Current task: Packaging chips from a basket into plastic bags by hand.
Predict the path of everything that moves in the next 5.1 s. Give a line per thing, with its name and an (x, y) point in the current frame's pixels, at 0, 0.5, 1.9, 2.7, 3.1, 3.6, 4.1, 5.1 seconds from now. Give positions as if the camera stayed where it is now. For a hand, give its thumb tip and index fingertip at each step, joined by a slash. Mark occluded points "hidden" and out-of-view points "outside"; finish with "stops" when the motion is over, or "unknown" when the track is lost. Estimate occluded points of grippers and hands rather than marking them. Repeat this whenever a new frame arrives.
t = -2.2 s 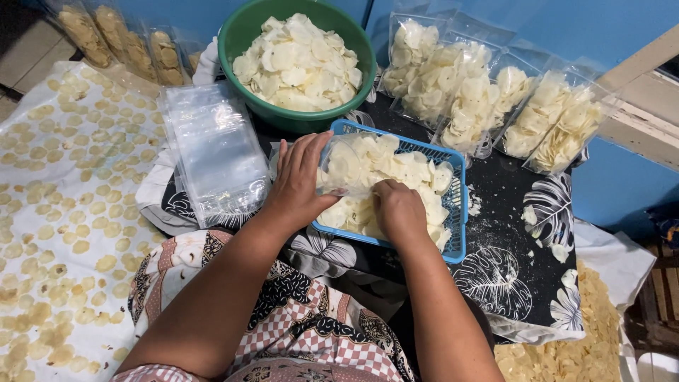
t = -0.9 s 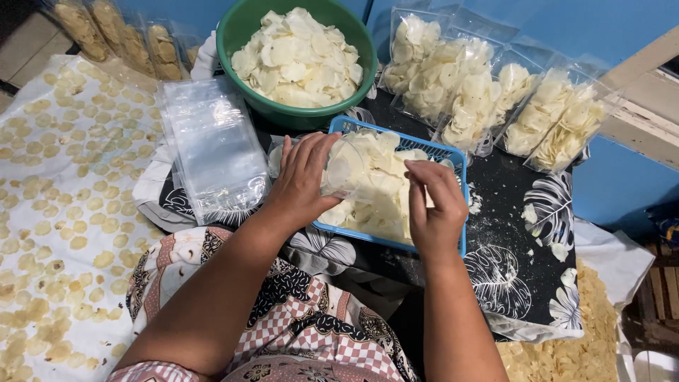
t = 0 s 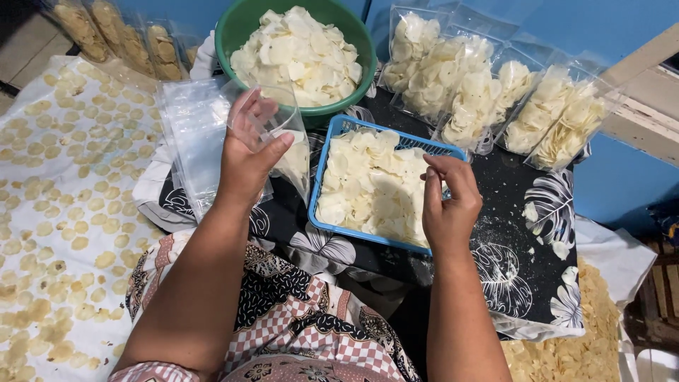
clear plastic bag partly filled with chips: (278, 140) (282, 144) (325, 168) (323, 165) (329, 174) (330, 175) (297, 135) (323, 169)
left hand: (295, 135)/(254, 89) (304, 141)/(259, 96) (346, 197)/(342, 135) (342, 190)/(329, 126) (350, 202)/(340, 140) (353, 206)/(346, 145) (320, 152)/(260, 97) (341, 202)/(335, 139)
right hand: (435, 167)/(425, 156) (405, 189)/(403, 180) (430, 173)/(425, 166) (398, 184)/(395, 177) (395, 188)/(398, 186) (376, 189)/(361, 183) (399, 203)/(397, 191) (382, 165)/(382, 167)

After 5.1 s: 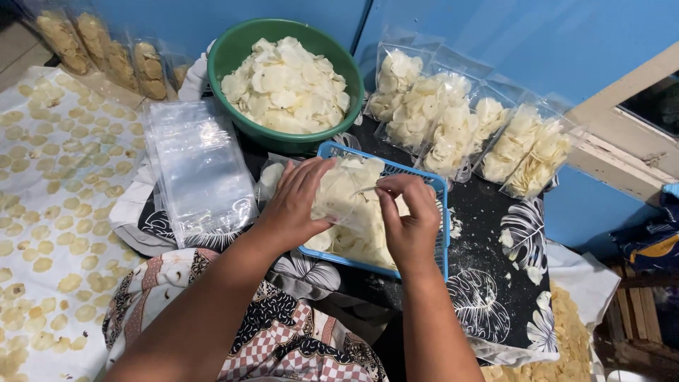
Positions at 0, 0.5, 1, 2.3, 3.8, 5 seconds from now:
left hand: (335, 221)/(332, 160) (335, 220)/(333, 158) (328, 201)/(307, 142) (336, 210)/(323, 149) stops
right hand: (379, 187)/(379, 189) (366, 195)/(363, 193) (353, 236)/(351, 209) (339, 211)/(344, 207) (372, 181)/(364, 178) (384, 205)/(381, 206)

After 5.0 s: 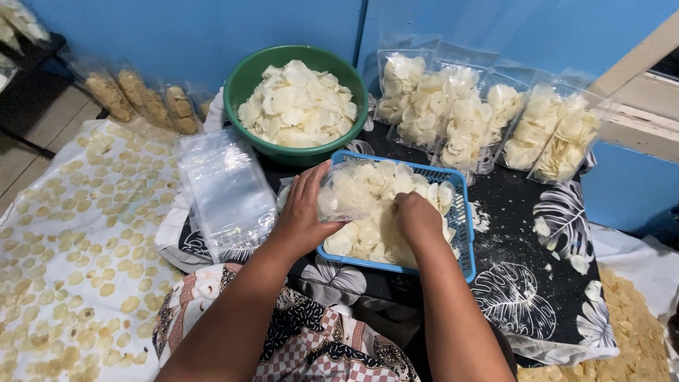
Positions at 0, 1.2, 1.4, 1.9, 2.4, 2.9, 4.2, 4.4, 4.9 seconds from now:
clear plastic bag partly filled with chips: (331, 195) (330, 196) (306, 181) (309, 183) (325, 185) (330, 191) (322, 188) stops
left hand: (346, 219)/(328, 162) (346, 221)/(329, 163) (328, 189)/(286, 144) (334, 197)/(300, 155) (340, 210)/(312, 158) (344, 217)/(330, 165) (336, 213)/(311, 162) (342, 214)/(320, 163) (340, 212)/(319, 161)
right hand: (397, 210)/(395, 210) (378, 195)/(370, 184) (415, 181)/(406, 170) (395, 218)/(390, 215) (387, 218)/(386, 213) (384, 187)/(392, 184) (383, 211)/(380, 205) (408, 178)/(414, 174) (393, 191)/(387, 183)

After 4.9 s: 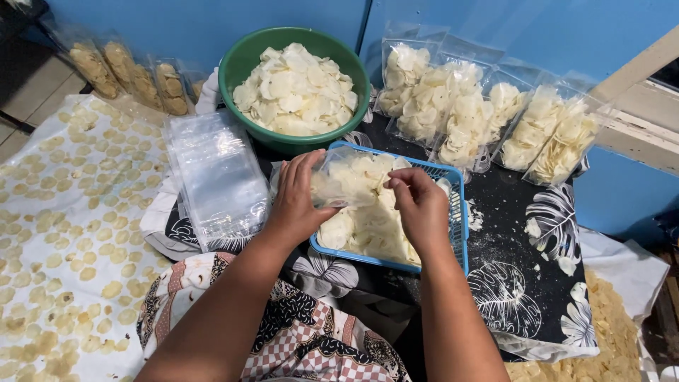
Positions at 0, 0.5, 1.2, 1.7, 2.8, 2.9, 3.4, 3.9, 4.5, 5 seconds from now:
clear plastic bag partly filled with chips: (325, 181) (320, 176) (327, 183) (303, 170) (277, 179) (273, 163) (332, 180) (329, 189) (299, 167) (322, 174)
pale round chip: hidden hidden hidden hidden hidden (389, 187) (408, 168) hidden hidden hidden
left hand: (341, 203)/(323, 150) (337, 200)/(313, 147) (348, 211)/(339, 159) (331, 179)/(290, 138) (250, 168)/(254, 115) (282, 172)/(252, 115) (344, 210)/(322, 143) (350, 220)/(336, 154) (322, 181)/(280, 130) (339, 197)/(314, 141)
right hand: (397, 184)/(390, 176) (353, 213)/(352, 208) (371, 194)/(372, 180) (455, 169)/(448, 159) (399, 193)/(395, 188) (404, 189)/(399, 183) (427, 168)/(424, 166) (380, 194)/(358, 183) (405, 200)/(393, 177) (416, 174)/(426, 167)

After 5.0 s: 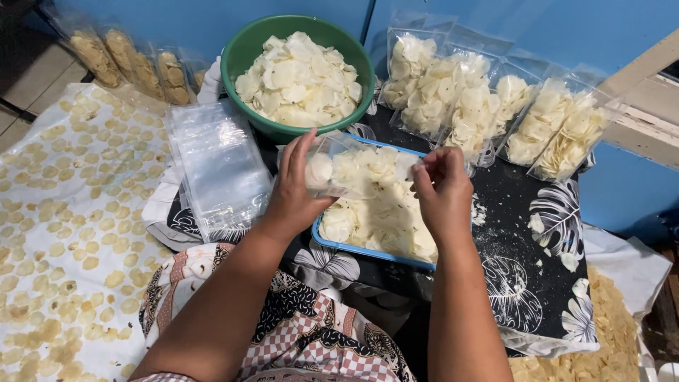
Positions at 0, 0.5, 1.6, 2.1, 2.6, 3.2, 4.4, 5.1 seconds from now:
clear plastic bag partly filled with chips: (324, 168) (324, 178) (323, 181) (321, 177) (304, 158) (337, 171) (321, 160) (322, 160)
left hand: (341, 192)/(316, 134) (361, 196)/(347, 156) (362, 200)/(363, 164) (356, 198)/(341, 151) (327, 165)/(289, 124) (349, 202)/(328, 139) (340, 180)/(304, 130) (342, 180)/(305, 131)
right hand: (419, 168)/(429, 161) (380, 183)/(359, 178) (372, 198)/(357, 181) (402, 187)/(385, 171) (397, 222)/(399, 219) (404, 169)/(405, 161) (386, 218)/(385, 214) (400, 208)/(398, 205)

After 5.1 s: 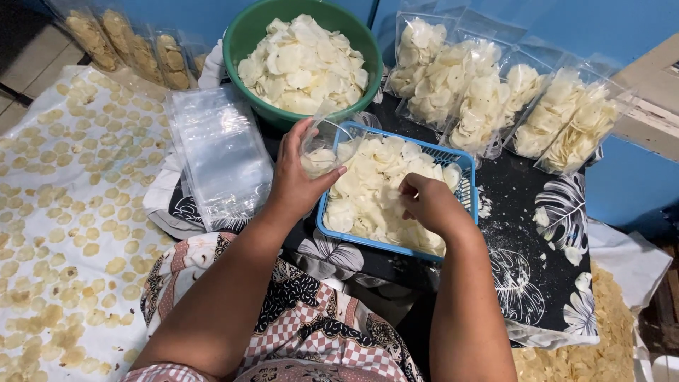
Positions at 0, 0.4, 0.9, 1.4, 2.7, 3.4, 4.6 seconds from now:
clear plastic bag partly filled with chips: (327, 151) (327, 150) (326, 151) (328, 152) (335, 161) (337, 167) (314, 150)
left hand: (347, 172)/(311, 119) (347, 172)/(311, 119) (345, 173)/(311, 120) (346, 173)/(312, 122) (349, 184)/(327, 128) (354, 191)/(338, 132) (341, 165)/(300, 119)
right hand: (405, 201)/(402, 199) (400, 239)/(391, 229) (417, 195)/(416, 194) (427, 185)/(422, 182) (388, 209)/(386, 205) (420, 156)/(442, 140) (383, 191)/(382, 185)

